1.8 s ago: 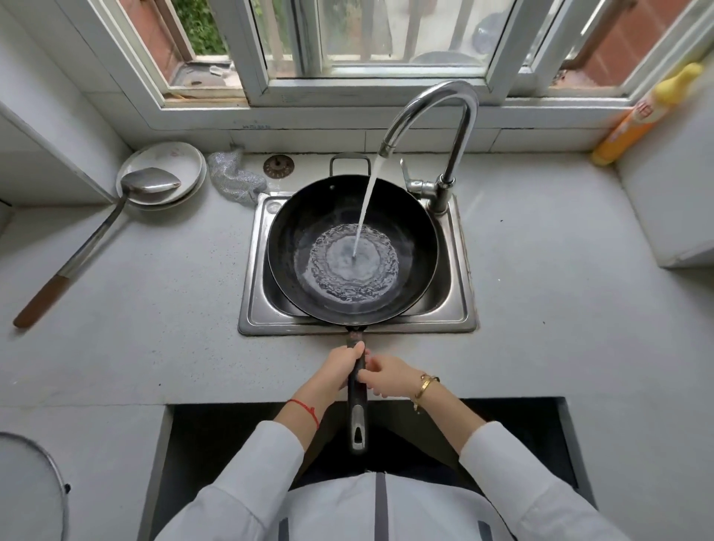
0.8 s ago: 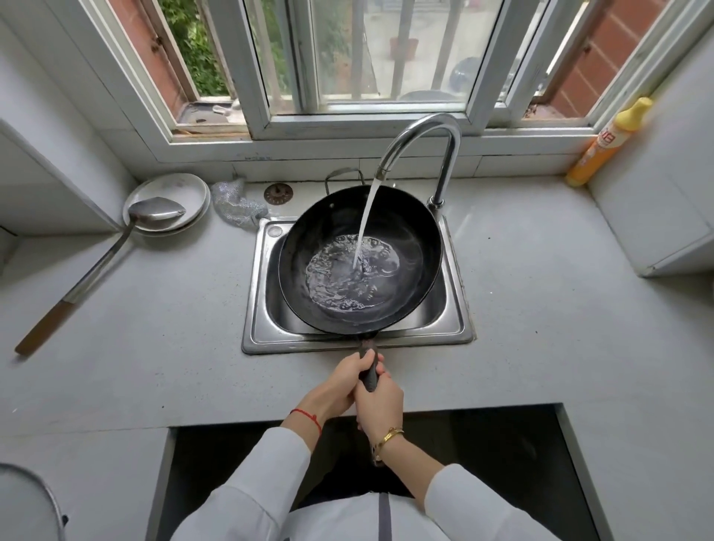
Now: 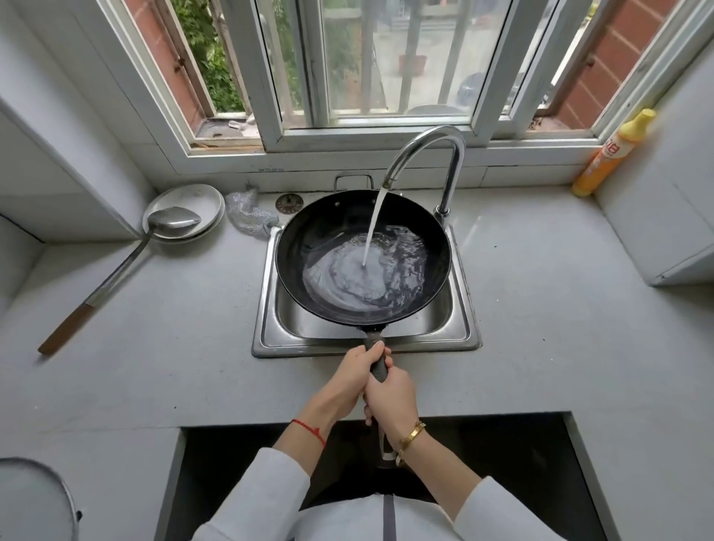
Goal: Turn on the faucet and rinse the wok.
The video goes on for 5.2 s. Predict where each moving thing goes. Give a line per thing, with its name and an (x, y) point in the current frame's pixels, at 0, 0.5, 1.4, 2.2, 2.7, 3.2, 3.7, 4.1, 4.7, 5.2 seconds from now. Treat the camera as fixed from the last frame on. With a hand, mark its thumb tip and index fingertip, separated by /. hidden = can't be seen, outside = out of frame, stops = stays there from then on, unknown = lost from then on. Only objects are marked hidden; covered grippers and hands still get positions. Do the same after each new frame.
black wok: (364, 259) (366, 248) (357, 249) (353, 253) (325, 257) (312, 242) (310, 228) (320, 230) (332, 237) (344, 244)
left hand: (383, 343)/(390, 353) (390, 344)/(396, 355) (391, 343)/(398, 352) (390, 339)/(395, 347) (380, 350)/(379, 359) (368, 349)/(362, 356) (357, 332)/(345, 335) (365, 329)/(363, 341) (369, 334)/(372, 337) (377, 332)/(373, 334)
right hand: (367, 373)/(364, 382) (369, 370)/(369, 379) (372, 369)/(374, 374) (372, 368)/(374, 374) (361, 379)/(364, 382) (342, 372)/(369, 382) (343, 348)/(364, 368) unknown

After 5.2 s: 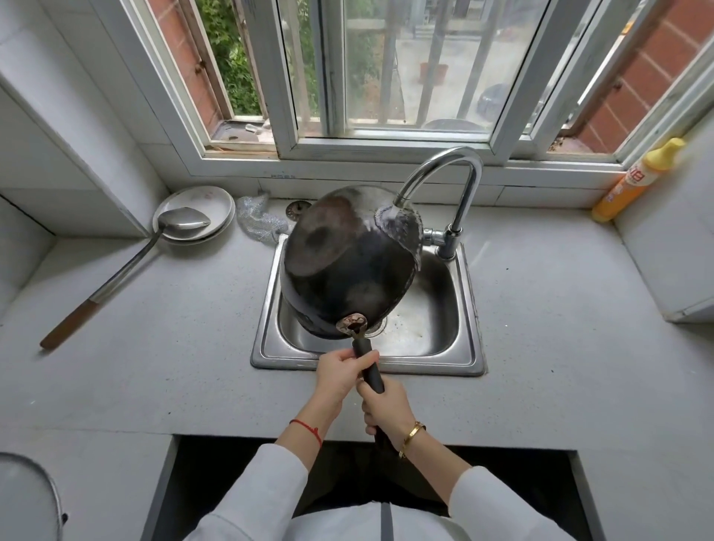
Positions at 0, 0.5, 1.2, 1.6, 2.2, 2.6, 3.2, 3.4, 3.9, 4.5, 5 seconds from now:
black wok: (351, 260) (381, 264) (378, 266) (377, 268) (375, 268) (374, 268) (373, 274) stops
left hand: (378, 354)/(375, 355) (396, 356)/(390, 357) (391, 360)/(386, 361) (390, 360)/(386, 360) (389, 360)/(384, 362) (388, 360)/(386, 366) (385, 368)/(384, 371) stops
right hand: (358, 384)/(358, 392) (371, 382)/(369, 392) (369, 385)/(367, 396) (368, 386)/(365, 396) (365, 386)/(362, 396) (363, 386)/(360, 396) (360, 393)/(358, 404) (362, 396)/(359, 405) stops

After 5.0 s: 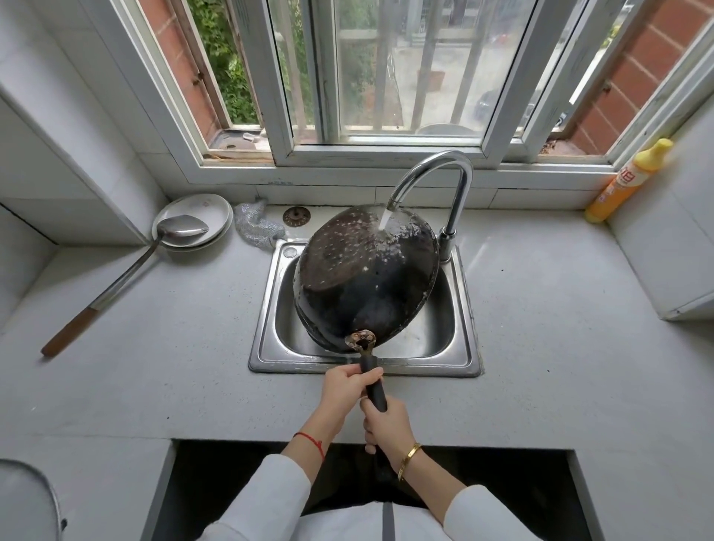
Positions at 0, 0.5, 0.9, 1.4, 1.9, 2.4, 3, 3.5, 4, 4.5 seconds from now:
black wok: (366, 278) (362, 272) (358, 273) (353, 274) (342, 274) (319, 257) (352, 247) (365, 254) (351, 263) (344, 271)
left hand: (381, 370)/(382, 373) (376, 363)/(376, 365) (374, 369)/(374, 368) (371, 372)/(372, 372) (368, 372)/(374, 376) (366, 363)/(376, 364) (397, 363)/(397, 359) (402, 370)/(402, 359) (380, 365)/(390, 358) (366, 362)/(373, 362)
right hand: (361, 399)/(358, 406) (355, 392)/(354, 401) (354, 397)/(351, 405) (354, 400)/(351, 408) (354, 399)/(353, 406) (355, 383)/(358, 389) (378, 380)/(383, 385) (384, 379)/(392, 388) (356, 376)/(358, 387) (346, 386)/(346, 395)

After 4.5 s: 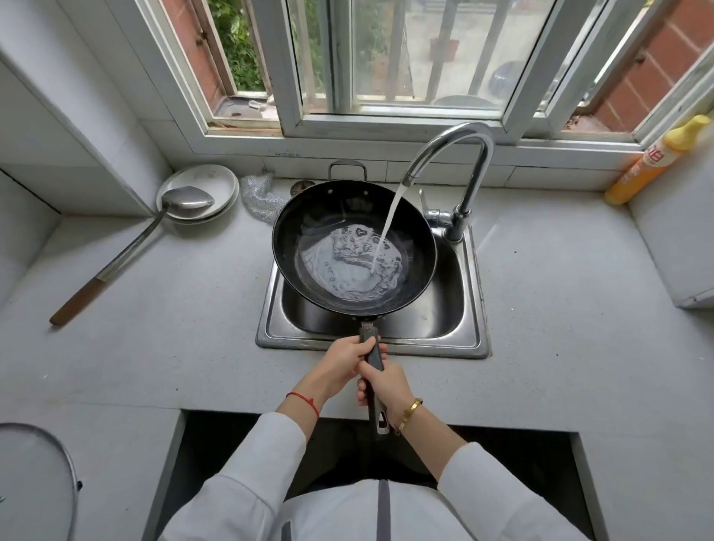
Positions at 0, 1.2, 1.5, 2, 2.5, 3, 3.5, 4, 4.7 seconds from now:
black wok: (355, 249) (342, 238) (358, 248) (355, 236) (356, 247) (344, 246) (334, 235) (338, 222) (343, 232)
left hand: (375, 341)/(382, 341) (378, 342)/(381, 346) (382, 343)/(394, 346) (389, 341)/(395, 346) (389, 342)/(395, 346) (385, 351)/(391, 354) (374, 347)/(359, 363) (361, 330)/(350, 345) (365, 338)/(355, 352)
right hand: (355, 364)/(354, 373) (357, 364)/(361, 378) (364, 369)/(365, 376) (371, 365)/(373, 375) (369, 367)/(370, 376) (368, 379)/(372, 386) (356, 377)/(374, 385) unknown

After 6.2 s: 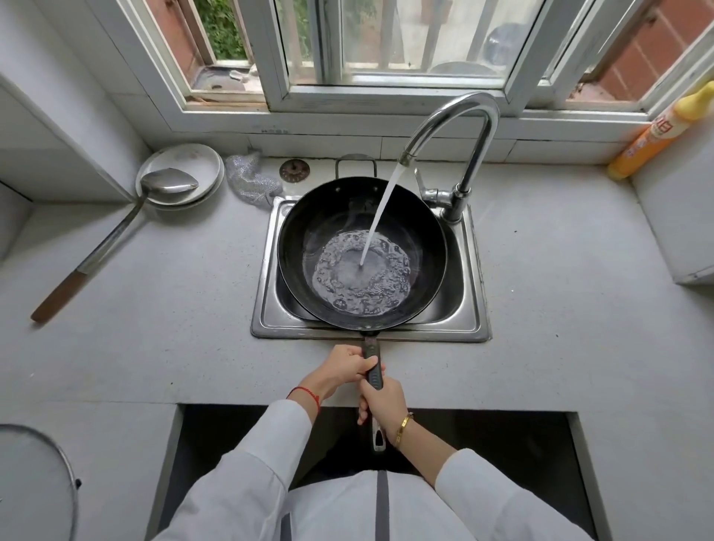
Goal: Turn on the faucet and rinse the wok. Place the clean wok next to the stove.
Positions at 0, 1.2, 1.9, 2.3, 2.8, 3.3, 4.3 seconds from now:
black wok: (363, 254) (360, 253) (364, 251) (364, 251) (363, 254) (363, 256) (347, 232)
left hand: (373, 361)/(378, 363) (374, 362)/(376, 363) (375, 364)/(378, 365) (375, 364)/(378, 365) (374, 363)/(379, 362) (375, 361)/(387, 360) (389, 354)/(389, 351)
right hand: (360, 381)/(357, 389) (424, 231)/(427, 226) (424, 198)/(420, 166) (427, 198)/(428, 162) (392, 352)/(403, 361) (361, 377)/(360, 388) (362, 367)/(365, 378)

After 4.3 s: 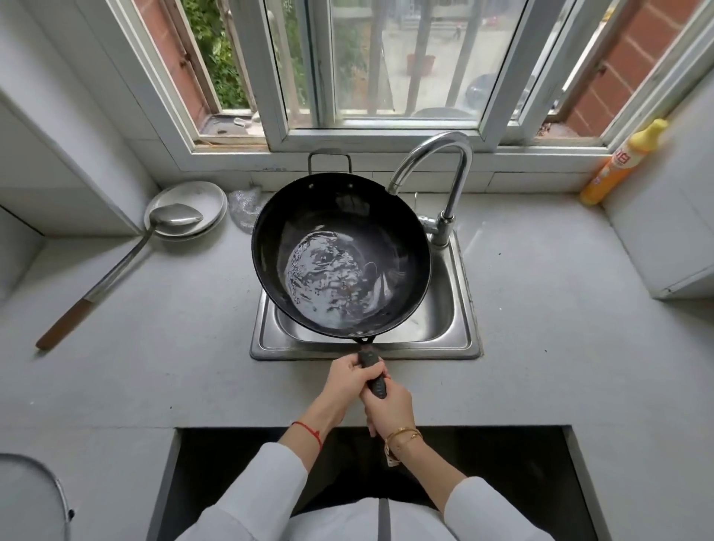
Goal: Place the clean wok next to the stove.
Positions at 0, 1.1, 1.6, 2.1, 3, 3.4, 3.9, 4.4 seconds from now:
black wok: (341, 254) (330, 249) (324, 233) (310, 202) (319, 174) (315, 174) (311, 177) (312, 179)
left hand: (383, 368)/(384, 365) (386, 357)/(388, 355) (372, 342)/(368, 355) (355, 321)/(349, 333) (329, 311)/(325, 322) (324, 312)/(321, 324) stops
right hand: (358, 382)/(361, 393) (365, 378)/(368, 388) (344, 376)/(363, 386) (328, 339)/(351, 371) (306, 327)/(319, 370) (303, 329)/(315, 371) (297, 331)/(314, 373) (297, 335)/(314, 373)

